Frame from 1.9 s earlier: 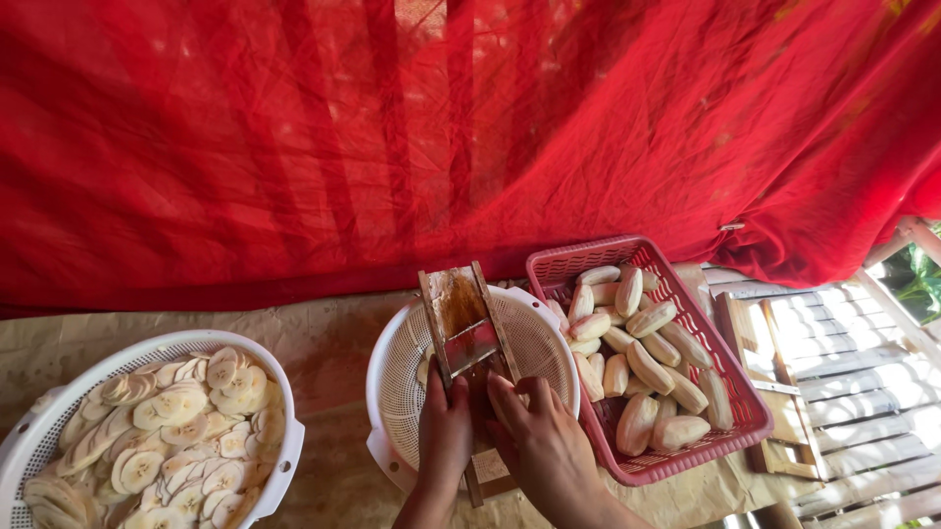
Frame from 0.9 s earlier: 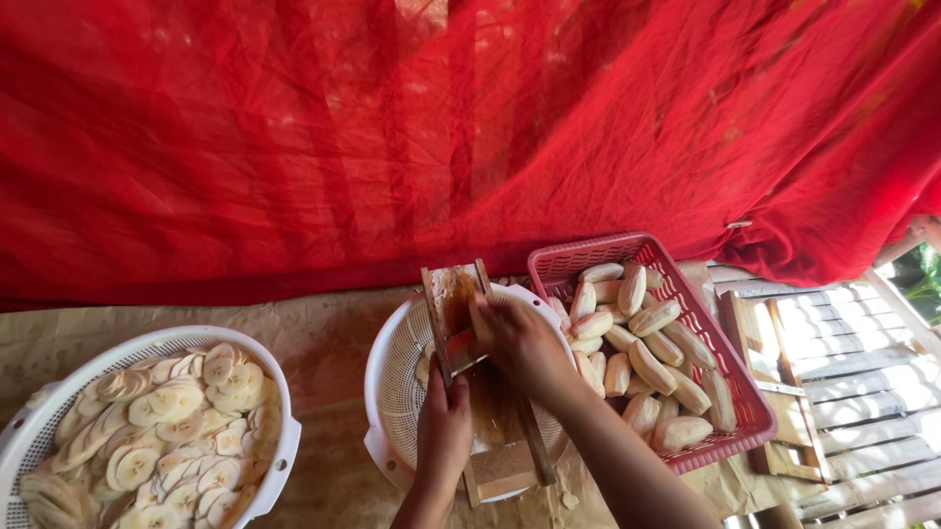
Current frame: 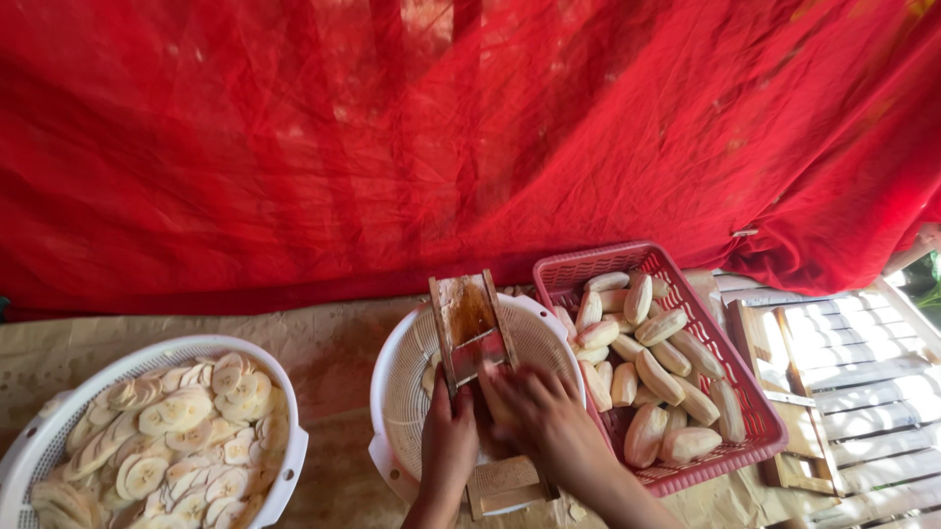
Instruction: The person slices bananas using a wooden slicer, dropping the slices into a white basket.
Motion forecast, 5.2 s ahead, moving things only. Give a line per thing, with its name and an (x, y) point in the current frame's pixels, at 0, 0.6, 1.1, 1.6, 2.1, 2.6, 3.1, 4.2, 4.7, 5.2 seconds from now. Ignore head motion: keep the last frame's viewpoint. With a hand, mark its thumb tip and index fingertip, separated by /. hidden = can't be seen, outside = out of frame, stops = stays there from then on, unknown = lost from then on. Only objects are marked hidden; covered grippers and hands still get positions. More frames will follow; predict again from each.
wooden slicer with metal blade: (484, 379) (483, 379) (486, 392) (488, 391) (493, 395) (492, 393) (489, 392) (485, 386) (483, 394) (485, 398)
peeled banana: hidden hidden (482, 342) (482, 307) (483, 303) (486, 322) hidden (486, 415) (491, 343) (487, 315)
right hand: (500, 433)/(496, 372) (511, 441)/(497, 377) (494, 380)/(487, 324) (488, 335)/(484, 292) (488, 327)/(484, 287) (495, 352)/(489, 305) (502, 402)/(491, 355) (494, 442)/(483, 389) (505, 368)/(491, 323) (495, 339)/(486, 297)

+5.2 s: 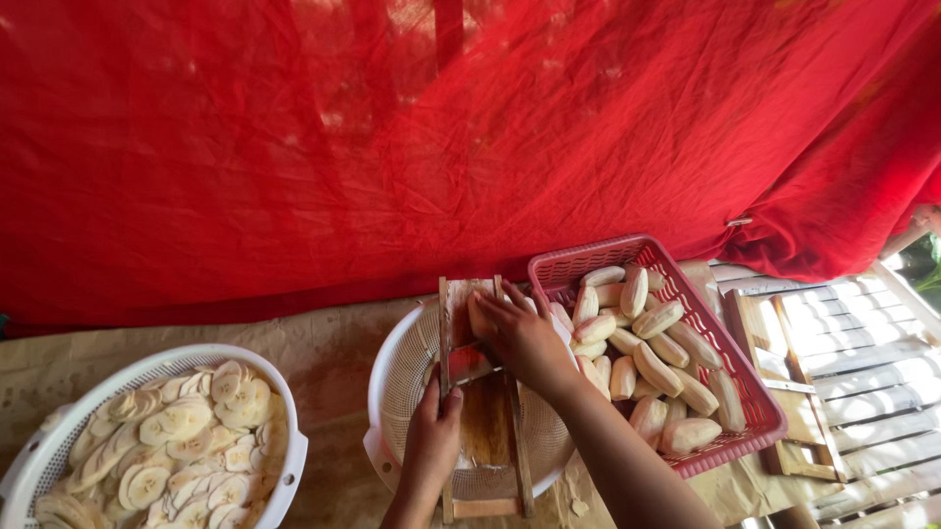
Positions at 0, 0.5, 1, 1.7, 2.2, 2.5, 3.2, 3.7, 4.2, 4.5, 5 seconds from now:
peeled banana: (479, 313) (483, 309) (482, 321) (482, 325) (480, 310) (491, 435) (493, 407) (483, 316) (480, 315) (483, 329) (476, 358)
right hand: (488, 337)/(477, 296) (488, 330)/(483, 291) (491, 347)/(485, 305) (483, 345)/(479, 310) (481, 323)/(473, 292) (497, 461)/(485, 413) (493, 432)/(489, 389) (485, 342)/(482, 311) (483, 327)/(477, 300) (484, 339)/(478, 315) (477, 379)/(470, 349)

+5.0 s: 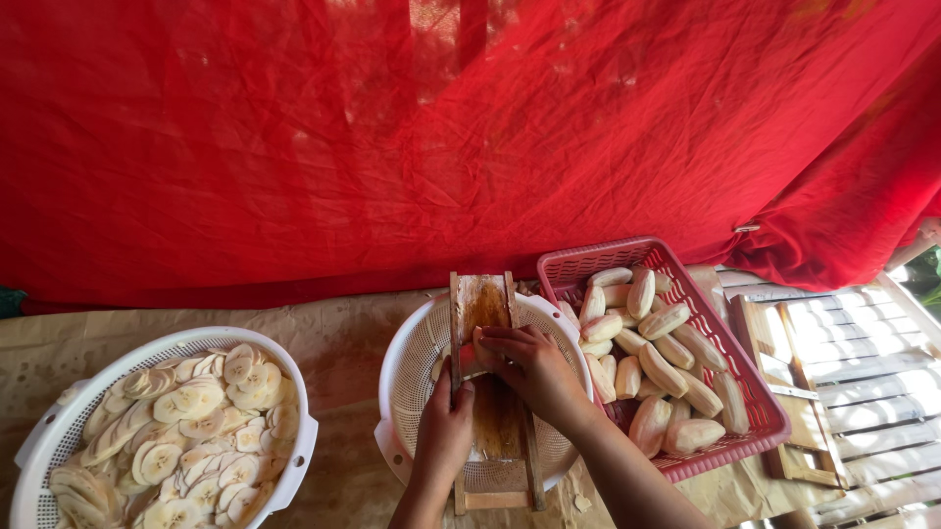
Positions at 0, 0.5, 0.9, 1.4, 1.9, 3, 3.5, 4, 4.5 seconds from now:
peeled banana: (487, 350) (491, 417) (499, 395) (497, 418) (493, 404) (494, 398) (494, 352) (484, 333) (484, 334)
right hand: (487, 370)/(480, 341) (502, 447)/(489, 406) (503, 410)/(489, 375) (502, 427)/(489, 393) (493, 414)/(481, 382) (500, 416)/(489, 388) (502, 365)/(488, 337) (495, 355)/(482, 332) (508, 375)/(503, 359)

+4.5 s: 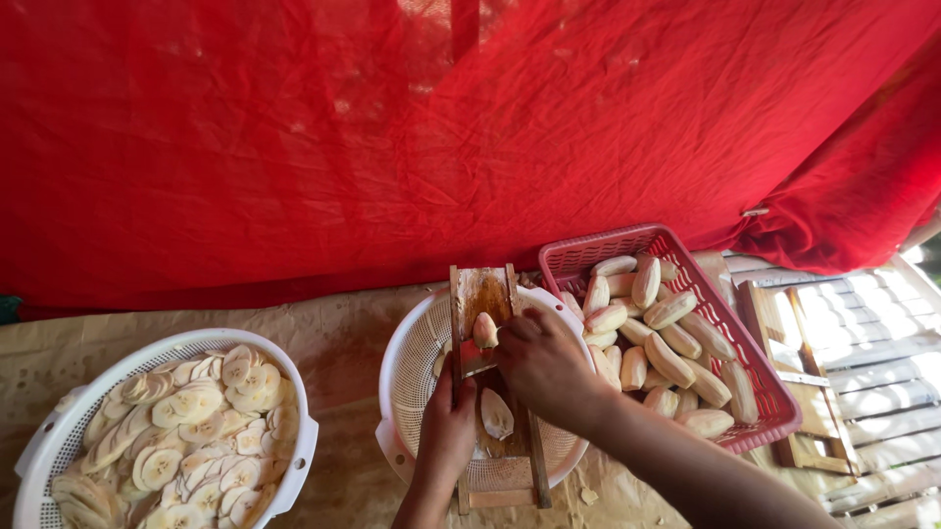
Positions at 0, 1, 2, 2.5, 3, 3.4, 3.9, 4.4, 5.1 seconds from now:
peeled banana: (485, 331) (485, 331) (499, 394) (494, 340) (500, 359) (497, 385) (509, 378) (497, 343) (485, 335)
right hand: (511, 373)/(505, 356) (504, 455)/(493, 442) (504, 411)/(498, 375) (495, 346)/(490, 321) (508, 373)/(497, 343) (501, 393)/(490, 365) (514, 389)/(504, 358) (503, 353)/(493, 325) (483, 345)/(474, 319)

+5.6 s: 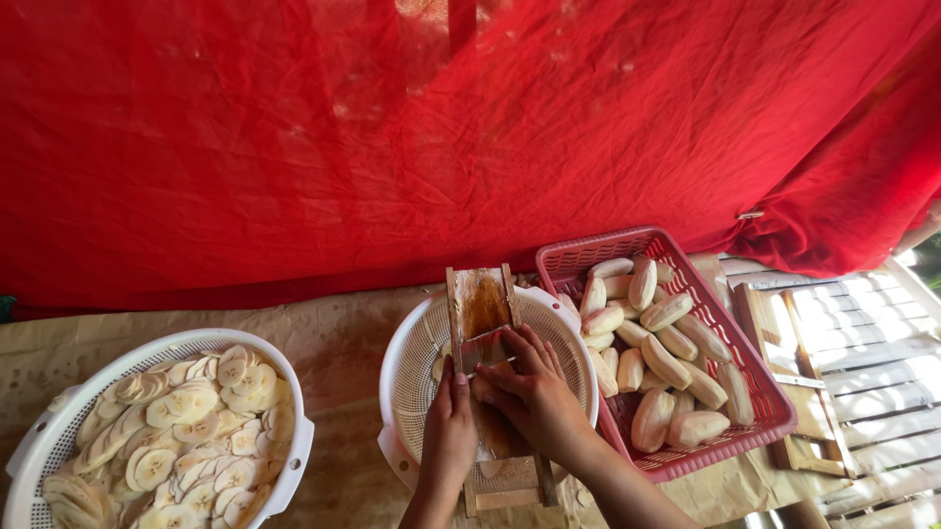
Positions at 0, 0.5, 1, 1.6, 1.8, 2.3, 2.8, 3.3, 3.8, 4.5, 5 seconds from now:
peeled banana: (482, 386) (476, 333) (476, 333) (477, 330) (479, 347) (497, 377) (501, 354) (504, 343) (503, 358) hidden hidden
left hand: (460, 374)/(451, 355) (469, 376)/(450, 355) (478, 382)/(454, 355) stops
right hand: (488, 398)/(480, 368) (496, 354)/(495, 316) (511, 383)/(499, 363) (490, 336)/(481, 317) (485, 364)/(472, 348) (501, 390)/(491, 362) (497, 365)/(490, 344) (500, 348)/(496, 326) (500, 363)/(498, 344) (501, 343)/(500, 338) (598, 243)/(597, 236)

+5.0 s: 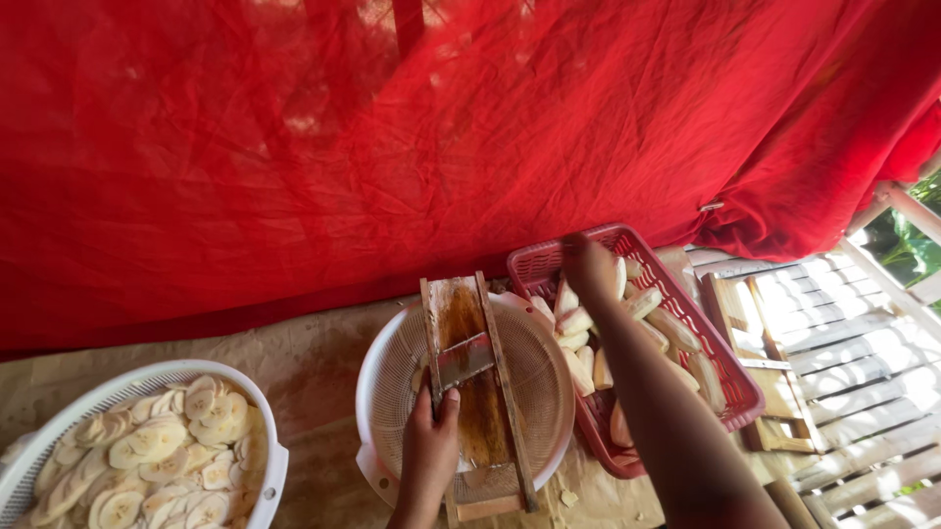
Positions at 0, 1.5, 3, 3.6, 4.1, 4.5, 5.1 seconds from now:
peeled banana: (613, 278) (469, 306) (472, 311) (472, 306) (472, 304) (486, 361) (479, 317)
right hand: (563, 242)/(561, 235) (464, 316)/(471, 297) (461, 328)/(477, 297) (460, 319)/(479, 289) (460, 310)/(474, 278) (489, 379)/(494, 338) (471, 331)/(480, 300)

